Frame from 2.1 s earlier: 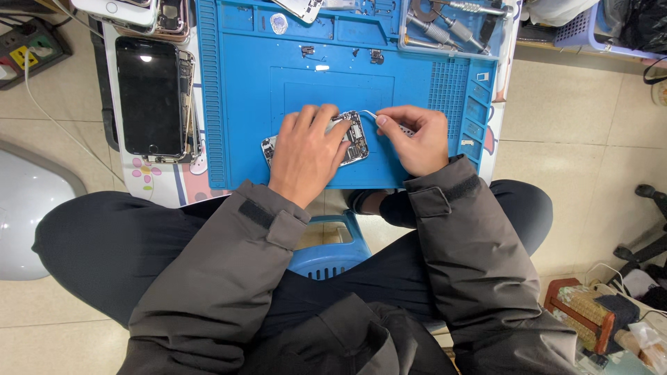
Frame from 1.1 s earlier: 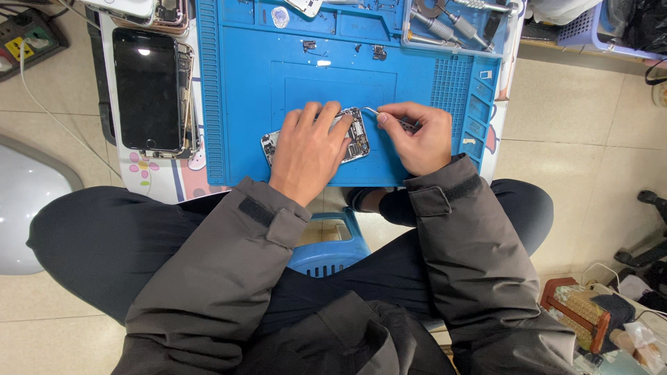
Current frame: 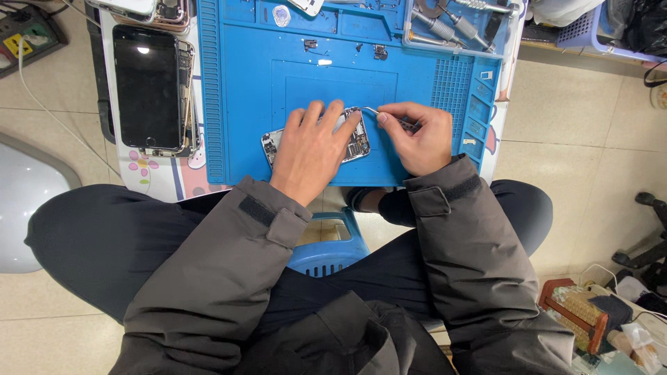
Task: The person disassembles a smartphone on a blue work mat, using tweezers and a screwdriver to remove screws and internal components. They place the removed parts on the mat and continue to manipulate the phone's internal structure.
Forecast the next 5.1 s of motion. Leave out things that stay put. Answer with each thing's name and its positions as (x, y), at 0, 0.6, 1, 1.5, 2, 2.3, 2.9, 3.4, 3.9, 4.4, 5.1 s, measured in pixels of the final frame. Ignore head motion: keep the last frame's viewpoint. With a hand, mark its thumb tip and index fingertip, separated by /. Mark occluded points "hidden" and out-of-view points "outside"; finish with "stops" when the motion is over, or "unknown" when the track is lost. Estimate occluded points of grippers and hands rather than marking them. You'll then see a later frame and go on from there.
curved metal tweezers: (398, 122) (402, 120) (400, 121) (400, 122) (400, 121) (410, 115) (436, 95) (417, 100) (332, 45) (306, 31) (309, 48)
left hand: (346, 136)/(352, 117) (343, 139)/(353, 117) (343, 140)/(352, 117) (343, 140)/(353, 117) (342, 139)/(353, 118) (341, 139)/(353, 116) (349, 136)/(347, 114) (361, 156)/(357, 118) stops
right hand: (384, 110)/(380, 107) (388, 110)/(385, 105) (385, 111)/(381, 108) (382, 115)/(381, 107) (384, 114)/(382, 106) (395, 108)/(395, 99) (433, 95)/(437, 75) (401, 98)/(403, 96) (308, 44)/(307, 42) (290, 28)/(289, 32) (292, 43)/(291, 46)

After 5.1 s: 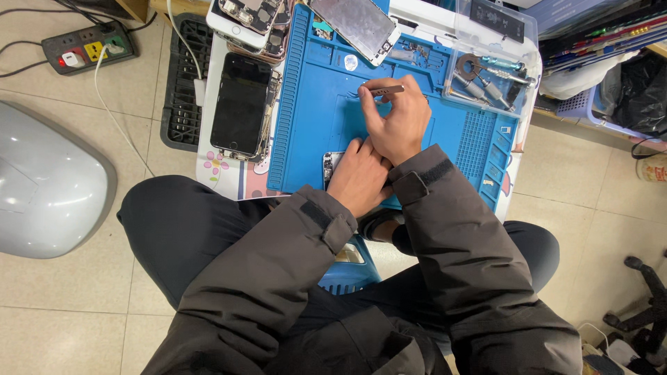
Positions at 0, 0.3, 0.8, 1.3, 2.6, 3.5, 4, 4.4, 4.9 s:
opened smartphone chassis: (362, 173) (363, 173) (363, 172) (365, 169) (382, 170) (370, 170) (365, 171) stops
curved metal tweezers: (379, 91) (377, 86) (375, 84) (432, 102) (519, 166) (468, 146) (383, 82) stops
left hand: (393, 187)/(387, 153) (392, 185)/(386, 152) (389, 181)/(385, 153) (397, 184)/(399, 147) (375, 146)/(386, 156) (399, 182)/(404, 154) (397, 174)/(393, 154) stops
right hand: (367, 86)/(366, 87) (366, 81)/(363, 81) (364, 77)/(364, 80) (416, 90)/(409, 92) (508, 154)/(495, 151) (451, 135)/(451, 132) (369, 82)/(368, 73) stops

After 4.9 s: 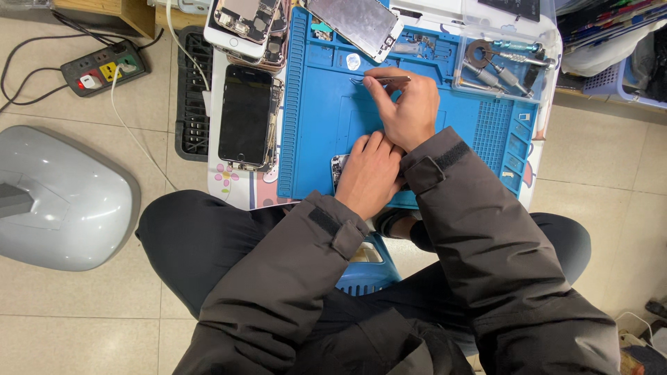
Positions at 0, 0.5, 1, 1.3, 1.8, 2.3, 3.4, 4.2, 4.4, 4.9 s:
curved metal tweezers: (382, 79) (403, 88) (471, 174) (462, 180) (466, 191) (513, 192) (496, 185) (491, 182) (494, 183) (497, 179)
left hand: (404, 173)/(397, 153) (402, 175)/(401, 148) (423, 154)/(422, 147) (421, 150)/(421, 147) (411, 142)/(416, 146) (434, 166)/(438, 162) (441, 185)/(444, 181) (440, 187)/(444, 185) (440, 186)/(443, 184) (438, 189)/(443, 156)
right hand: (368, 82)/(367, 73) (384, 83)/(381, 81) (444, 162)/(444, 155) (440, 167)/(438, 165) (446, 170)/(440, 167) (488, 188)/(491, 184) (475, 183)/(468, 184) (463, 182)/(460, 182) (466, 182)/(462, 183) (466, 176)/(464, 176)

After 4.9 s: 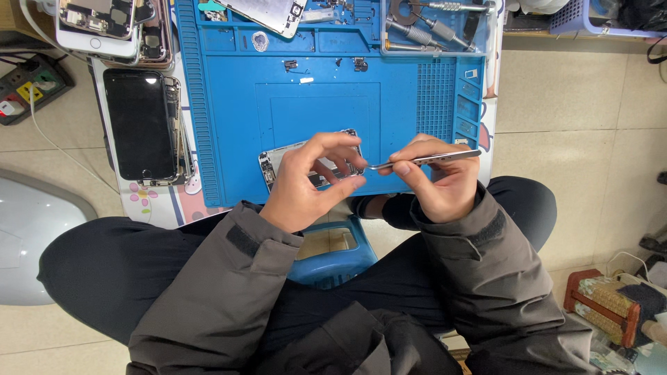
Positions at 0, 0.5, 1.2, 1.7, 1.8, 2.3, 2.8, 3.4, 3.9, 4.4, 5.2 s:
curved metal tweezers: (425, 159) (396, 137) (395, 135) (395, 134) (395, 134) (394, 135) (394, 135) (393, 136) (393, 137) (396, 139) (412, 135)
left hand: (363, 180)/(360, 143) (345, 170)/(340, 135) (345, 171)/(339, 136) (344, 170)/(339, 136) (344, 170)/(339, 136) (344, 171)/(339, 137) (344, 169)/(339, 135) (344, 169)/(339, 135) (345, 171)/(339, 137) (282, 104)/(268, 89) (268, 93)/(262, 92)
right hand: (392, 161)/(390, 161) (379, 129)/(373, 127) (379, 130)/(373, 128) (380, 129)/(373, 127) (379, 129)/(373, 127) (379, 130)/(372, 128) (377, 131)/(373, 128) (378, 130)/(372, 127) (376, 130)/(371, 128) (377, 132)/(373, 130) (389, 127)/(383, 125)

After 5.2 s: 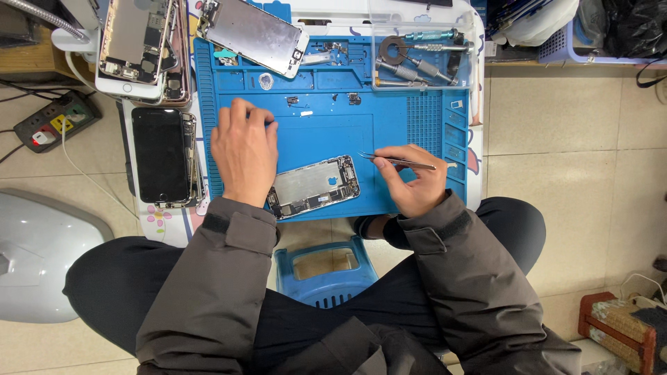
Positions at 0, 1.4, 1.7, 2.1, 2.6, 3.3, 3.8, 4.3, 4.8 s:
curved metal tweezers: (399, 161) (459, 52) (508, 78) (516, 88) (519, 109) (485, 155) (413, 172) (372, 169) (372, 169)
left hand: (273, 125)/(267, 124) (272, 121)/(264, 123) (272, 122)/(263, 122) (273, 122)/(263, 124) (275, 127)/(283, 137) (285, 146)/(295, 151) (322, 175)/(333, 178) (346, 186)/(355, 188) (348, 187)/(357, 185)
right hand: (379, 155)/(374, 153) (439, 61)/(436, 56) (488, 82)/(483, 79) (497, 86)/(490, 83) (511, 106)/(501, 103) (463, 140)/(462, 135) (405, 162)/(394, 148) (375, 175)/(371, 171) (353, 188)/(349, 190)

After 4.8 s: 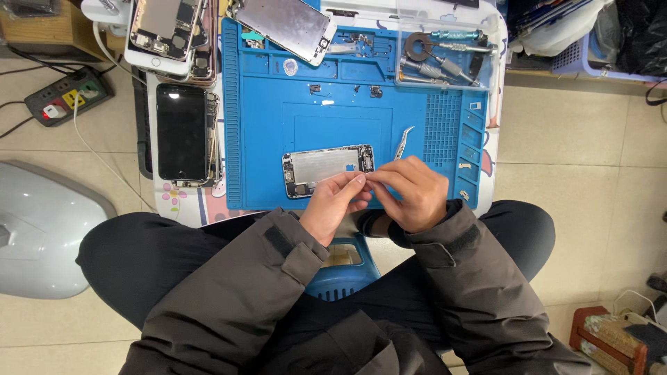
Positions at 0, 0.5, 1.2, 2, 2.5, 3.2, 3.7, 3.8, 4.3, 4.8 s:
left hand: (362, 178)/(370, 178) (362, 169)/(363, 154) (312, 196)/(305, 155) (307, 195)/(308, 155) (306, 189)/(311, 149) (309, 195)/(314, 144) (309, 191)/(311, 147) stops
right hand: (371, 177)/(367, 179) (367, 152)/(371, 154) (382, 139)/(384, 143) (387, 141)/(387, 143) (388, 141)/(386, 144) (385, 143)/(386, 143) (392, 145)/(392, 138) (402, 132)/(404, 134) (348, 53)/(351, 61) (396, 86)/(398, 88)

